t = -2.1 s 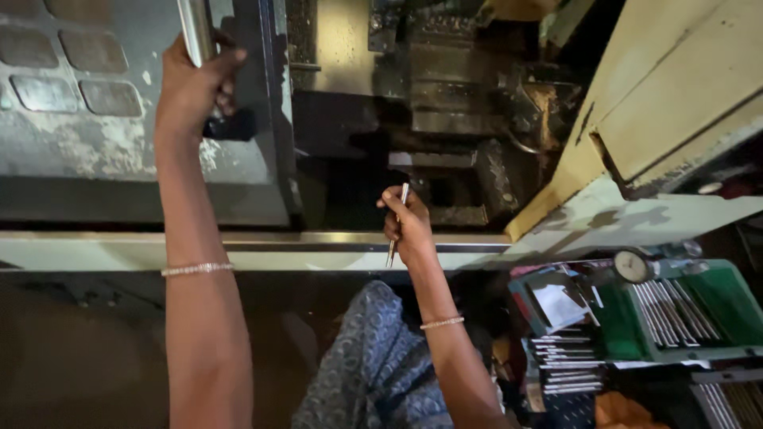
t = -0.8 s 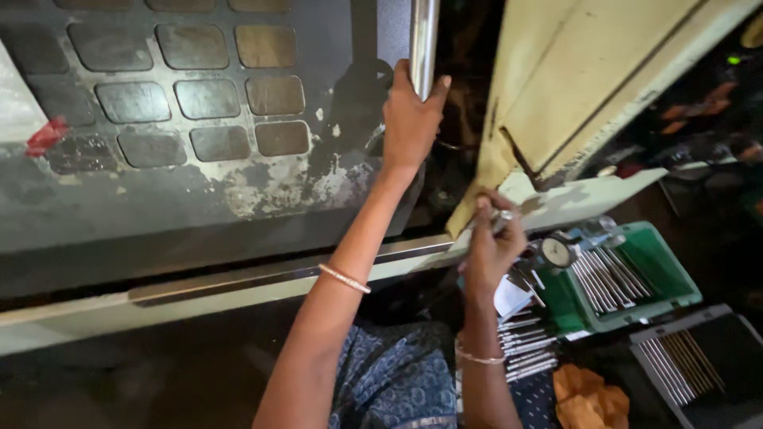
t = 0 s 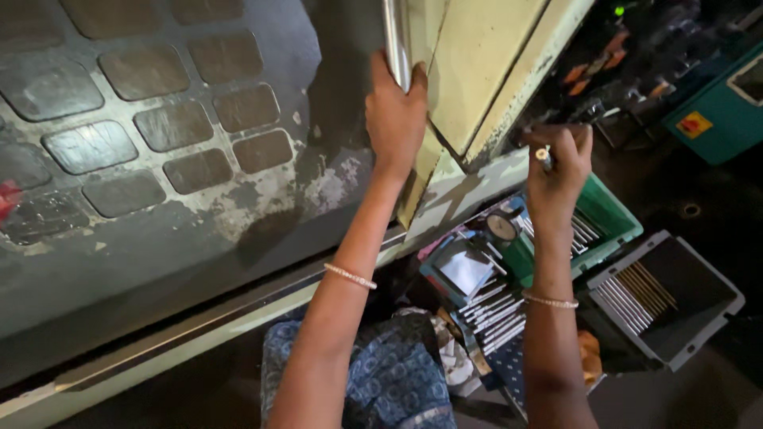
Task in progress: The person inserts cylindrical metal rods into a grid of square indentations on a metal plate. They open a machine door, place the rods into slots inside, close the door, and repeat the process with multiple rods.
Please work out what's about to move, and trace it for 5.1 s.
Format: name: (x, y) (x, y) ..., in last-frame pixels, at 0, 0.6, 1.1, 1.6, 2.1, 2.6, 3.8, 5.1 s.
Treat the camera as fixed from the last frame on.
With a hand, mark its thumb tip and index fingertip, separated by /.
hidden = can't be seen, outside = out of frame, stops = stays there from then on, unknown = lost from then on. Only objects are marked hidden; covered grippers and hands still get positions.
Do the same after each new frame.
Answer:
gray sliding machine door: (137, 197) (150, 218) (153, 218) (156, 218) (158, 218) (158, 216) (158, 217) (149, 217)
shiny metal rod: (545, 158) (466, 261) (478, 273) (467, 281) (474, 264) (477, 258) (478, 255) (476, 281)
small metal gauge block: (479, 246) (479, 246) (479, 246) (479, 246) (479, 246) (479, 246) (480, 247) (468, 270)
left hand: (419, 64)/(394, 57) (421, 111)/(398, 108) unknown
right hand: (535, 146)/(530, 140) (454, 264)/(454, 256) (460, 274)/(466, 266) (456, 277)/(460, 273) (463, 259)/(468, 259) (466, 254)/(471, 246) (465, 257)/(472, 252) (473, 287)/(480, 273)

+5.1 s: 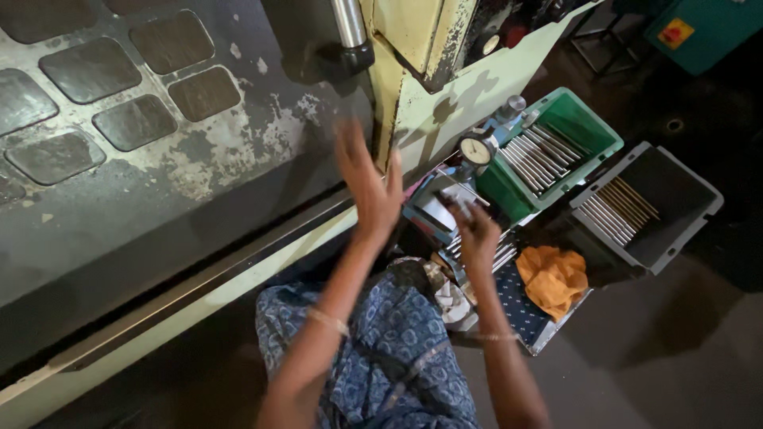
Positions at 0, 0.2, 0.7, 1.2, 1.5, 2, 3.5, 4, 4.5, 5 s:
shiny metal rod: (457, 210) (408, 254) (411, 242) (391, 289) (390, 297) (376, 300) (345, 358) (339, 311) (313, 319) (319, 328)
small metal gauge block: (448, 200) (401, 235) (393, 270) (385, 285) (386, 296) (370, 295) (321, 314) (308, 312) (310, 318) (312, 331)
left hand: (394, 147)/(351, 118) (380, 225)/(382, 210) (381, 260)/(387, 272) (368, 270)/(386, 284) (369, 281)/(387, 292) (354, 290)/(367, 297) (292, 304)/(321, 314) (284, 303)/(308, 313) (288, 312)/(311, 321) (289, 319)/(311, 328)
right hand: (454, 215)/(460, 201) (412, 265)/(410, 243) (405, 260)/(407, 265) (401, 299)/(403, 284) (398, 310)/(399, 297) (376, 321)/(373, 290) (336, 321)/(350, 326) (358, 310)/(353, 298) (332, 333)/(328, 317) (339, 340)/(333, 332)

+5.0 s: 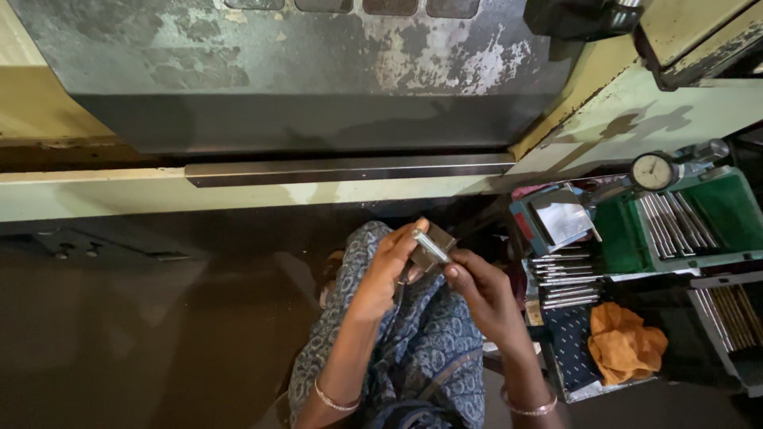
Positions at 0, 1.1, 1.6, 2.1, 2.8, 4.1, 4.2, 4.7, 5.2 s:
shiny metal rod: (434, 249) (442, 272) (442, 242) (432, 233) (443, 237) (394, 239) (392, 241) (466, 230) (617, 196)
small metal gauge block: (432, 247) (442, 260) (431, 237) (429, 235) (440, 233) (407, 224) (404, 226) (439, 238) (598, 197)
left hand: (416, 227)/(428, 246) (432, 232)/(440, 249) (413, 218)/(426, 237) (414, 219)/(430, 232) (433, 209)/(441, 229) (381, 197)/(408, 194) (386, 196)/(409, 195) (417, 211)/(431, 199) (426, 216)/(431, 211)
right hand: (449, 268)/(443, 259) (436, 282)/(442, 286) (461, 259)/(456, 246) (446, 256)/(448, 237) (446, 259)/(439, 233) (400, 246)/(418, 241) (389, 250)/(413, 245) (467, 244)/(476, 239) (614, 201)/(623, 198)

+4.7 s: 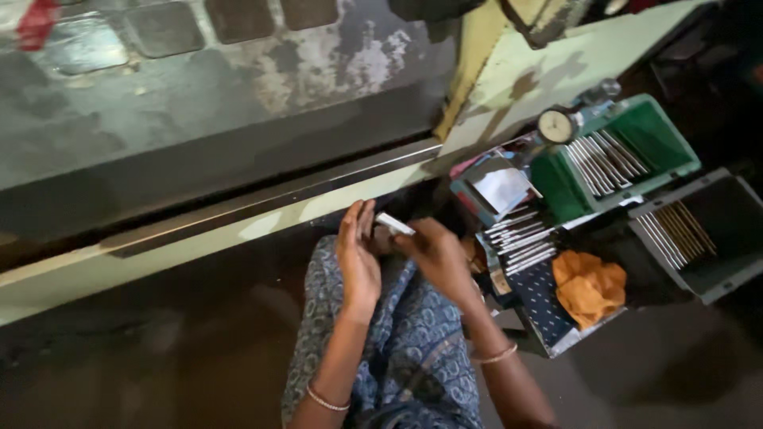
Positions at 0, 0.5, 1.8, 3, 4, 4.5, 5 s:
shiny metal rod: (399, 226) (537, 152) (611, 144) hidden hidden hidden hidden
small metal gauge block: (384, 237) (526, 155) (516, 164) stops
shiny metal rod: hidden hidden hidden (535, 240) (533, 250) (479, 175) outside
left hand: (345, 221)/(359, 204) (360, 221)/(365, 215) (475, 213)/(484, 212) (501, 222)/(502, 235) (534, 261)/(522, 230) (346, 159)/(346, 138) outside
right hand: (403, 240)/(411, 233) (536, 157)/(543, 152) (605, 135)/(612, 138) (566, 215)/(576, 215) (535, 238)/(522, 240) (485, 162)/(456, 154) outside

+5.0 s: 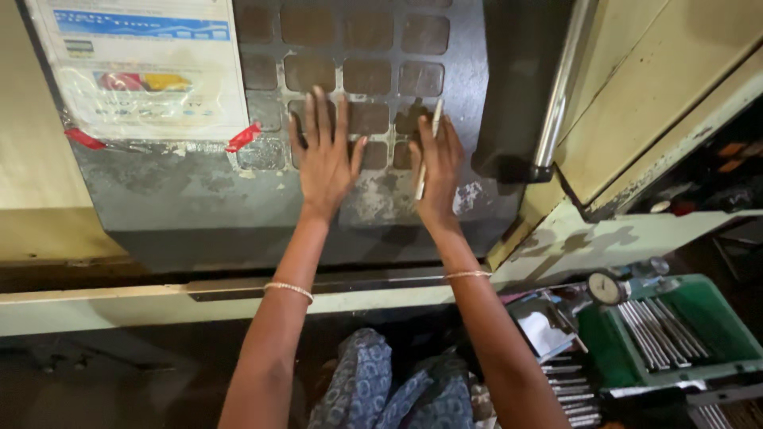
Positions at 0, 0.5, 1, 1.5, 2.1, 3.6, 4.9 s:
left hand: (363, 134)/(339, 94) (375, 132)/(351, 91) (371, 132)/(348, 90) (362, 134)/(340, 93) (350, 134)/(338, 93) (333, 132)/(310, 94) (337, 129)/(313, 96)

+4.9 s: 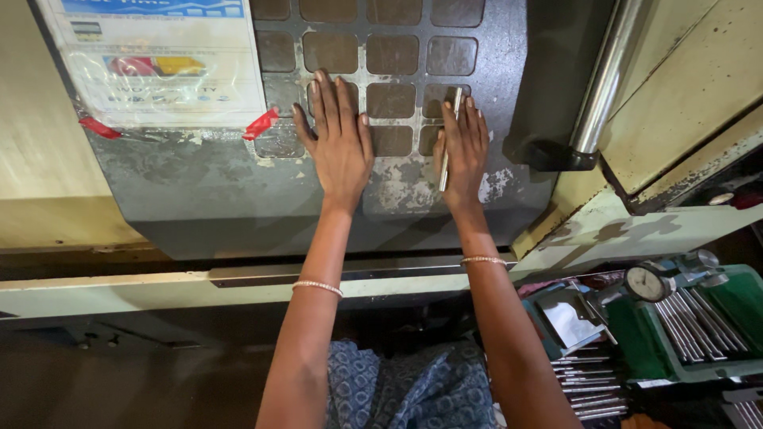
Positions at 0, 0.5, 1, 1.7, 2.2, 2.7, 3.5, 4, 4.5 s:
left hand: (362, 115)/(336, 79) (360, 116)/(337, 79) (362, 115)/(340, 78) (355, 121)/(335, 78) (365, 116)/(337, 79) (365, 116)/(339, 79) (364, 116)/(340, 79) (359, 119)/(335, 80) (402, 133)/(373, 84)
right hand: (443, 132)/(446, 104) (441, 131)/(440, 106) (443, 132)/(441, 106) (443, 131)/(443, 106) (444, 134)/(443, 107) (432, 139)/(416, 119) (439, 138)/(439, 110) stops

